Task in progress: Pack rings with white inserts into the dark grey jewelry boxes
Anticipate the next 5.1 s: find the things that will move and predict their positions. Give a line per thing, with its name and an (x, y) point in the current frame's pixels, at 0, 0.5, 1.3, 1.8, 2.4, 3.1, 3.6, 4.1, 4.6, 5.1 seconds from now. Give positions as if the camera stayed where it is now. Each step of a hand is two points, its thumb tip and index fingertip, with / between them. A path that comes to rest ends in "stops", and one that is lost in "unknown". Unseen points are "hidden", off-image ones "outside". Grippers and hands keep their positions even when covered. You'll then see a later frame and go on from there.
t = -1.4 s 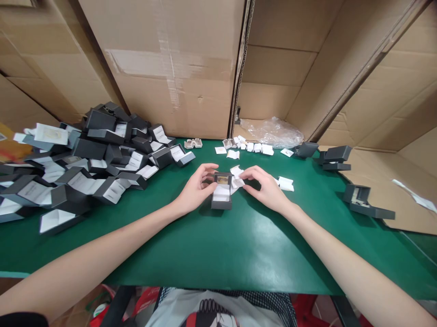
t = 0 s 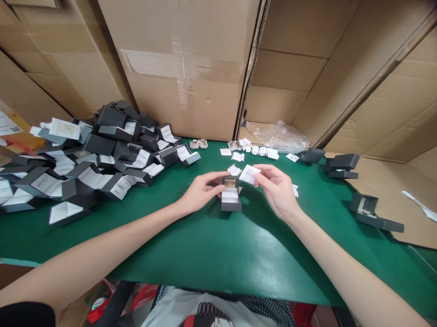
dark grey jewelry box: (231, 195) (234, 197) (232, 208) (226, 209) (220, 196) (224, 195) (227, 201) (230, 195) stops
white lid insert: (249, 174) (232, 189) (232, 193) (232, 197) (220, 186) (223, 185) (226, 190) (231, 187) (230, 187) hidden
white ring insert: (279, 186) (279, 186) (279, 186) (270, 177) (264, 171) (243, 189) (233, 202) (230, 202) (228, 203) (226, 203)
left hand: (226, 187)/(230, 174) (225, 187)/(232, 176) (229, 191)/(230, 190) (230, 191)/(232, 189) (217, 181)/(220, 177) (220, 185)/(223, 177) (222, 225)/(233, 177) (230, 215)/(231, 172) stops
right hand: (256, 176)/(253, 170) (238, 189)/(235, 188) (233, 193)/(236, 188) (264, 171)/(261, 167) (265, 173)/(268, 170) (249, 196)/(248, 189) (241, 209)/(234, 205) (239, 211)/(231, 205) (237, 212)/(228, 205) (234, 211)/(224, 205)

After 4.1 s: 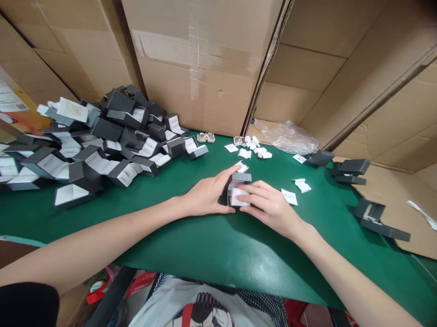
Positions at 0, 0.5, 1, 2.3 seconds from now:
right hand: (246, 207)/(238, 201) (243, 207)/(235, 200) (241, 206)/(231, 199) (249, 199)/(247, 205)

